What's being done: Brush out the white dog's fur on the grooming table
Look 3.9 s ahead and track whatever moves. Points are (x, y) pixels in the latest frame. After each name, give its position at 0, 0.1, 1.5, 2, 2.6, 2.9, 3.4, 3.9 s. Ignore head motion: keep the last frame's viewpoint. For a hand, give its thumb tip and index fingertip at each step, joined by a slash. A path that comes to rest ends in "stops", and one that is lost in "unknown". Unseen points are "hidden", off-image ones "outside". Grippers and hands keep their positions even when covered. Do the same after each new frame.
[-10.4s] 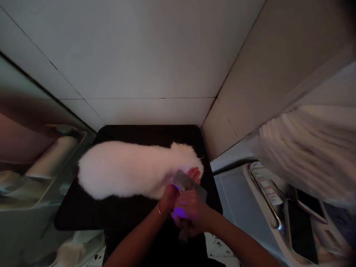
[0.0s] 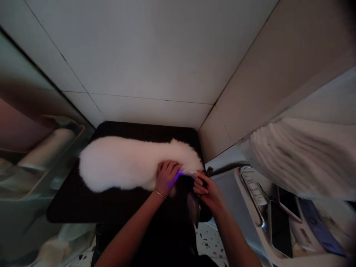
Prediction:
slicker brush with dark handle: (194, 202) (192, 202) (208, 180) (196, 178) (203, 181) (252, 200) (205, 190) (203, 186)
left hand: (179, 170)/(180, 167) (179, 170)/(180, 167) (181, 173)/(183, 171) (177, 172)/(179, 171) (177, 174)/(179, 172) (177, 175)/(178, 171) (178, 179)/(181, 178) (175, 174)/(177, 173)
right hand: (197, 172)/(200, 176) (197, 172)/(200, 178) (218, 180)/(215, 179) (205, 179)/(203, 177) (211, 181)/(209, 180) (255, 202)/(255, 203) (185, 189)/(180, 177) (191, 186)/(187, 181)

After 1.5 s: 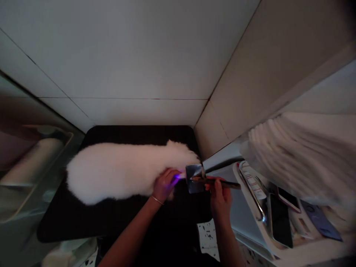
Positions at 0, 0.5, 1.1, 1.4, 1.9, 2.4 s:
slicker brush with dark handle: (207, 181) (194, 180) (202, 183) (253, 199) (205, 193) (202, 187)
left hand: (179, 176)/(180, 174) (175, 176)/(176, 174) (175, 178)/(177, 175) (175, 178)/(176, 175) (176, 183)/(180, 182) (173, 178)/(175, 176)
right hand: (217, 181)/(215, 179) (204, 181)/(202, 179) (210, 183)/(208, 181) (257, 202)/(257, 202) (184, 193)/(178, 181) (191, 188)/(186, 183)

